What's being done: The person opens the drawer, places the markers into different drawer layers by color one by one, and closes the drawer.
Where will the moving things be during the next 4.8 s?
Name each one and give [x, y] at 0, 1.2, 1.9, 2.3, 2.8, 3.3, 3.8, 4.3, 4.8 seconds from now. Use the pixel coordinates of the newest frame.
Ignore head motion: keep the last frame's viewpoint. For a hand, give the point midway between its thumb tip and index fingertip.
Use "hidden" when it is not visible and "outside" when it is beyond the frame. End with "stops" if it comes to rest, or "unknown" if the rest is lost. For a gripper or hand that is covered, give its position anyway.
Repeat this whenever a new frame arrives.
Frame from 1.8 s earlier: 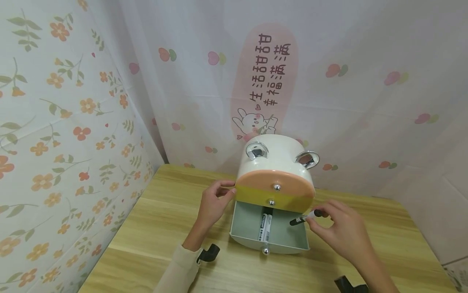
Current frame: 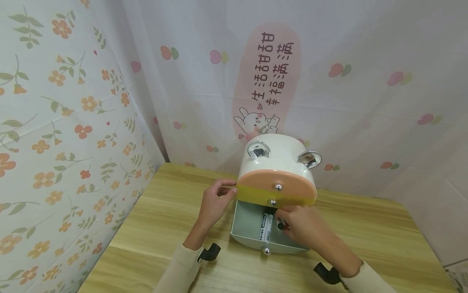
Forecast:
black and white marker: [281, 224] [273, 225] [272, 225] [272, 225] [272, 225] [272, 218] [271, 212] hidden hidden
pale green drawer with silver knob: [269, 230] [269, 230] [269, 230] [269, 230] [269, 230] [270, 224] [270, 218] [270, 215] [269, 213]
right hand: [285, 225] [285, 235] [289, 247] [281, 258] [273, 257] [274, 246] [273, 232] [273, 228] [273, 225]

